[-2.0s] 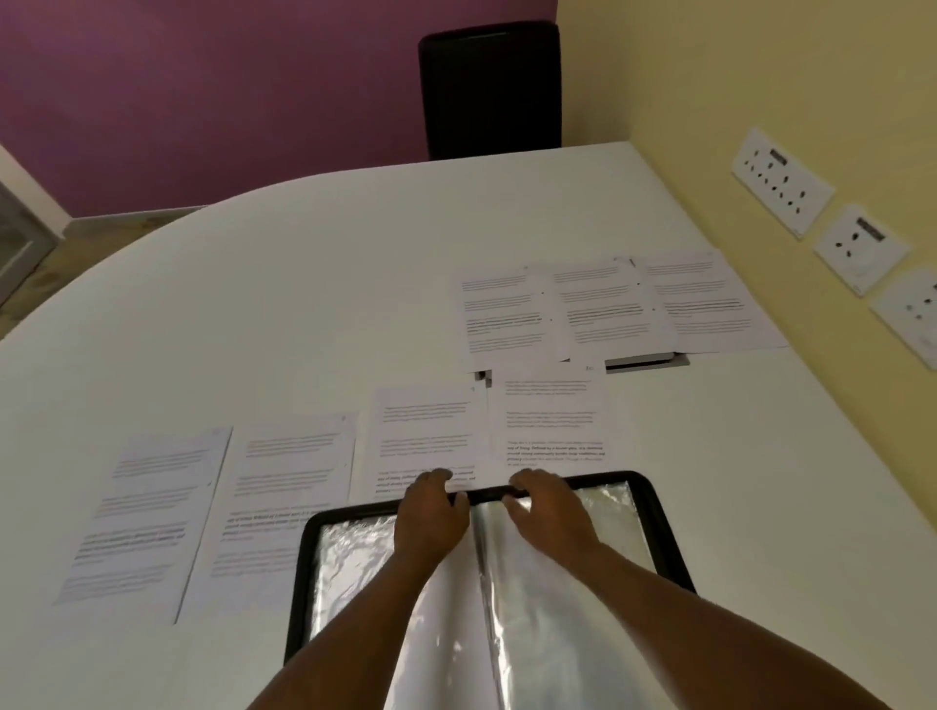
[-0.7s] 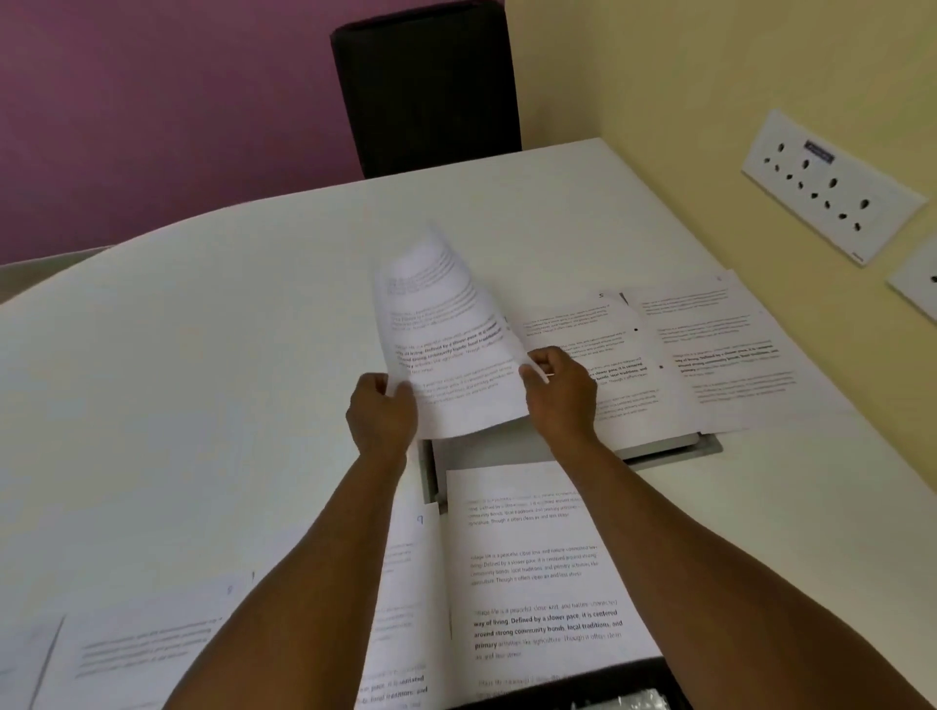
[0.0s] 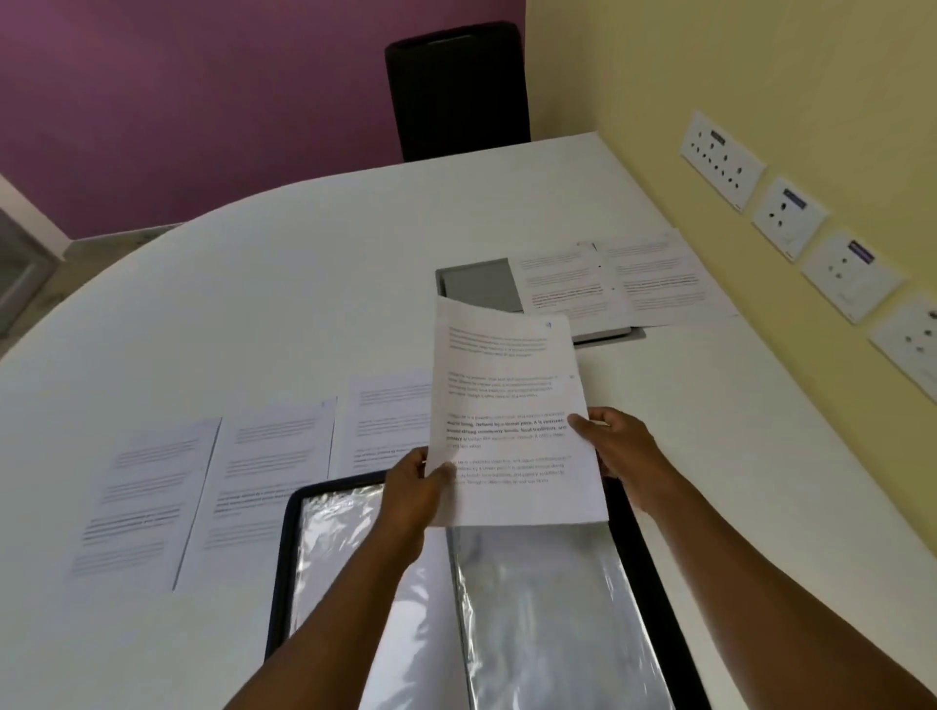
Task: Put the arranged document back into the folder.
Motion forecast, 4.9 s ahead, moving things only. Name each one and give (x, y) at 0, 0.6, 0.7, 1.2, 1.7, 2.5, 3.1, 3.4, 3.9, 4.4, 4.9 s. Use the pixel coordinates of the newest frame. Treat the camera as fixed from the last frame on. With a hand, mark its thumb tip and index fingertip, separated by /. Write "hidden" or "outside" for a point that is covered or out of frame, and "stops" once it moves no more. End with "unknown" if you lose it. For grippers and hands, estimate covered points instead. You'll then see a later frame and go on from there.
printed sheet numbered 4: (512, 417) (604, 504) (604, 499) (623, 436) (655, 381) (634, 354) (584, 319) (519, 322) (510, 379) (493, 412) (527, 484)
left hand: (449, 463)/(446, 449) (457, 611)/(459, 589) (454, 614)/(463, 588) (481, 544)/(477, 511) (488, 523)/(494, 490) (503, 469)/(503, 463) (499, 467)/(501, 471) (500, 474)/(503, 477) (500, 466)/(498, 459) (465, 471)/(473, 472) (488, 463)/(494, 466)
right hand: (569, 416)/(571, 420) (652, 484)/(651, 482) (652, 481)/(652, 479) (675, 433)/(673, 433) (700, 398)/(699, 394) (676, 371)/(674, 367) (614, 345)/(615, 340) (546, 354)/(549, 346) (551, 380)/(549, 370) (528, 407)/(522, 398) (544, 442)/(547, 435)

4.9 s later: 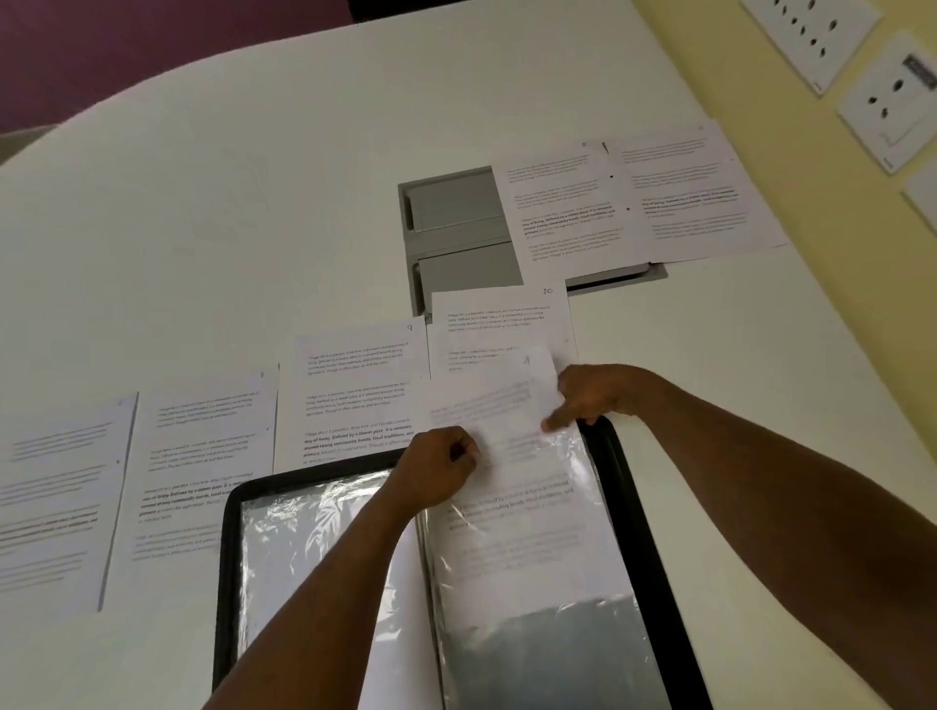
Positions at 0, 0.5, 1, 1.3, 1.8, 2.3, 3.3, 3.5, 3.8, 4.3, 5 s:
printed sheet numbered 4: (515, 490) (527, 548) (538, 592) (539, 597) (417, 643) (345, 623) (310, 549) stops
printed sheet numbered 5: (568, 212) (568, 212) (568, 212) (568, 212) (568, 212) (568, 212) (568, 212) (568, 212) (561, 206) (570, 203) (544, 264)
clear plastic sleeve: (542, 583) (539, 577) (540, 584) (542, 589) (418, 652) (346, 633) (310, 549) stops
left hand: (468, 455)/(475, 458) (465, 457)/(471, 461) (465, 458)/(469, 467) (455, 478)/(446, 449) (463, 583)/(444, 519) (239, 637)/(238, 605) (480, 374)/(458, 351) (528, 300)/(502, 283) (560, 239)/(519, 237) (565, 218)/(536, 220) (497, 286)/(498, 270)
right hand: (537, 427)/(541, 410) (513, 408)/(510, 398) (527, 437)/(531, 418) (559, 513)/(568, 495) (430, 518)/(414, 556) (402, 647)/(392, 589) (547, 335)/(568, 311) (595, 287)/(623, 270) (597, 250)/(627, 229) (585, 251)/(614, 221) (615, 271)/(613, 274)

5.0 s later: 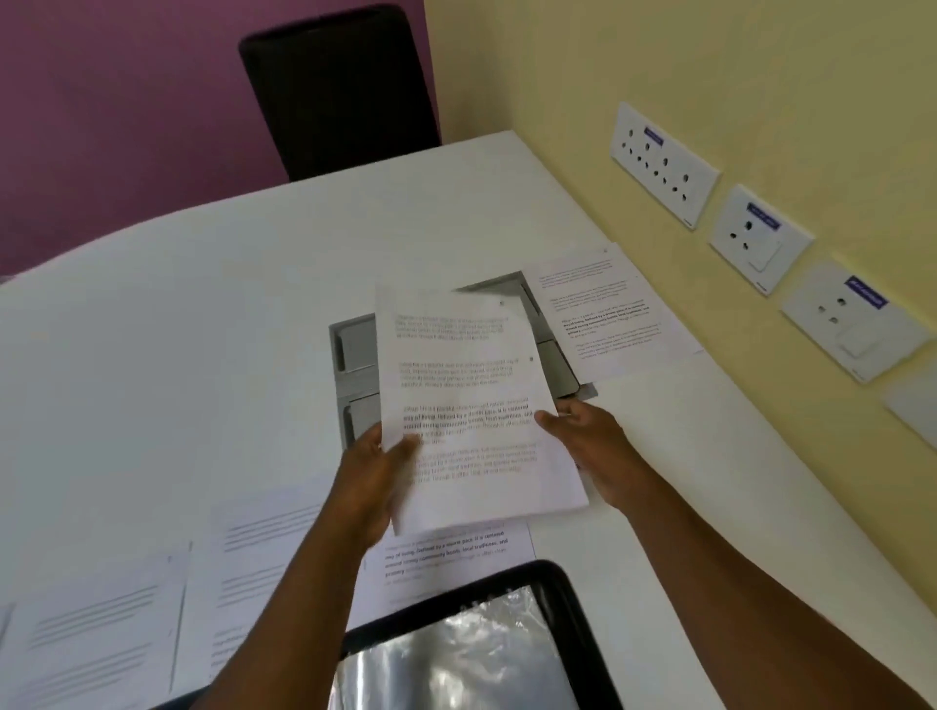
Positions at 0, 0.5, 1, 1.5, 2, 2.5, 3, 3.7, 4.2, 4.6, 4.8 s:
printed sheet numbered 5: (468, 407) (513, 673) (626, 662) (662, 617) (558, 462) (458, 423) (405, 505) (410, 532) (417, 557) (440, 604) (441, 619)
clear plastic sleeve: (461, 659) (461, 659) (461, 659) outside outside outside outside outside outside outside outside
left hand: (417, 443)/(418, 423) outside/(433, 705) outside/(401, 649) (417, 677)/(422, 665) (431, 670)/(430, 657) (429, 679)/(426, 669) (432, 666)/(435, 645) (408, 658)/(402, 671) (464, 649)/(450, 667) (483, 621)/(484, 639) (486, 617)/(490, 626)
right hand: (537, 412)/(536, 413) (586, 640)/(586, 636) (722, 672)/(724, 684) (752, 638)/(752, 640) (622, 489)/(619, 485) (502, 471)/(506, 458) (465, 518)/(466, 497) (471, 527)/(464, 504) (464, 551)/(457, 532) (488, 588)/(473, 566) (477, 582)/(477, 570)

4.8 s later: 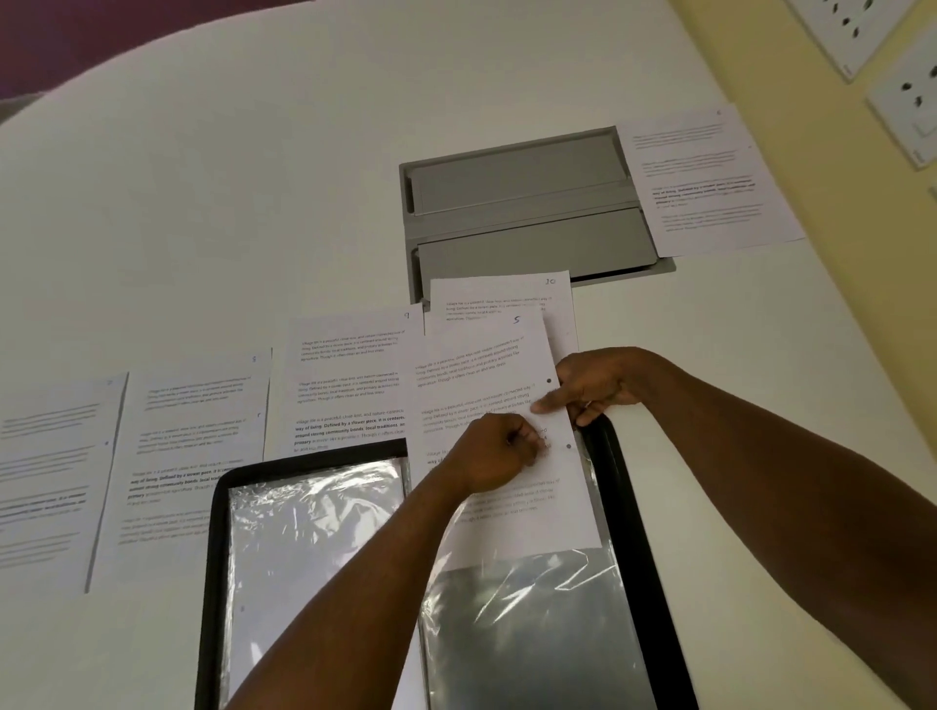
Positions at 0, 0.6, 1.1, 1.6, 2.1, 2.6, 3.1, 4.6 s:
printed sheet numbered 5: (495, 436) (514, 539) (522, 595) (534, 628) (459, 662) (317, 680) (309, 558) (309, 558)
printed sheet numbered 6: (706, 180) (706, 180) (706, 180) (706, 180) (706, 180) (706, 180) (706, 180) (716, 161)
clear plastic sleeve: (527, 583) (526, 578) (525, 584) (535, 606) (461, 637) (322, 675) (309, 558) (309, 558)
left hand: (539, 438)/(540, 446) (513, 452)/(517, 448) (504, 443)/(507, 440) (490, 453)/(494, 454) (482, 576)/(451, 514) (234, 656)/(247, 640) (356, 620)/(330, 557) (683, 200)/(666, 199)
right hand: (533, 411)/(530, 405) (544, 439)/(548, 413) (534, 449)/(525, 457) (560, 503)/(581, 486) (466, 557)/(442, 554) (289, 627)/(307, 603) (374, 651)/(355, 575) (730, 222)/(778, 204)

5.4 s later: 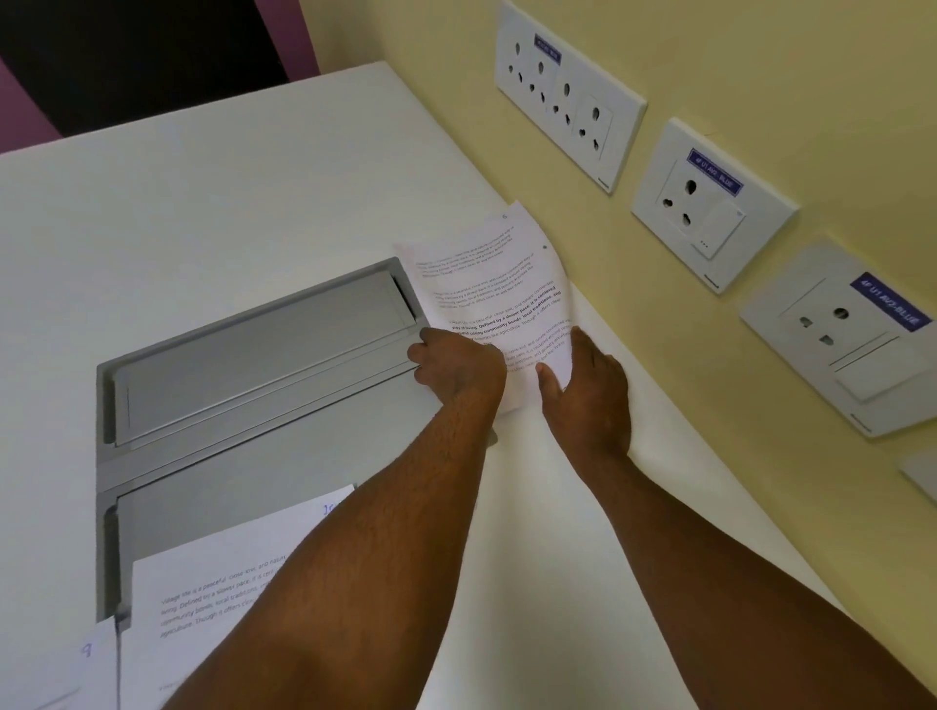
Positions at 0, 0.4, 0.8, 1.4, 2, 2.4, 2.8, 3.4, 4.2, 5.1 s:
printed sheet numbered 6: (490, 300) (483, 311) (451, 364) outside outside outside outside outside outside (178, 657)
left hand: (493, 341)/(441, 337) (468, 328)/(457, 323) (406, 433)/(406, 409) outside outside outside outside outside outside outside
right hand: (537, 367)/(574, 334) (533, 364)/(567, 339) (539, 438)/(561, 409) outside outside outside outside (252, 668)/(250, 653) (263, 690)/(272, 651) (338, 607)/(335, 598)

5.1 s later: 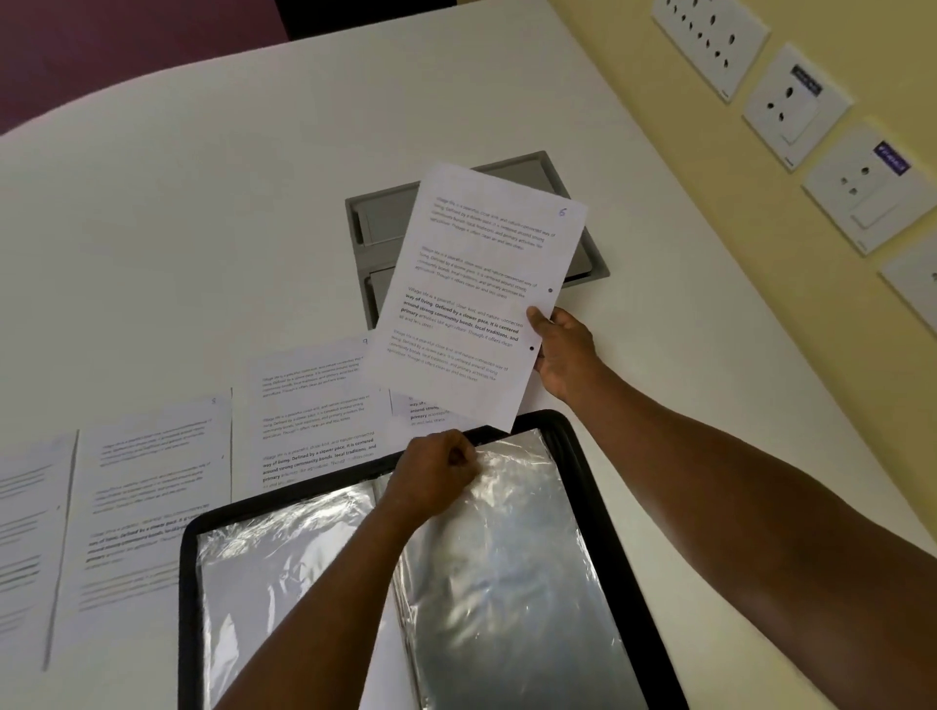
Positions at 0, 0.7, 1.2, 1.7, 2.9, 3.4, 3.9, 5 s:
printed sheet numbered 6: (473, 293) (494, 256) (499, 256) (451, 299) (431, 359) (436, 361) (437, 367) (474, 481)
left hand: (477, 465)/(474, 458) (482, 469)/(507, 459) (491, 468)/(484, 470) (462, 459)/(469, 452) (448, 458)/(450, 462) (435, 463)/(443, 462) (419, 472)/(416, 481) (462, 460)/(464, 464)
right hand: (526, 314)/(524, 310) (542, 290)/(540, 285) (546, 292)/(544, 284) (505, 311)/(502, 306) (488, 346)/(486, 340) (492, 341)/(489, 336) (484, 350)/(480, 346) (475, 399)/(477, 389)

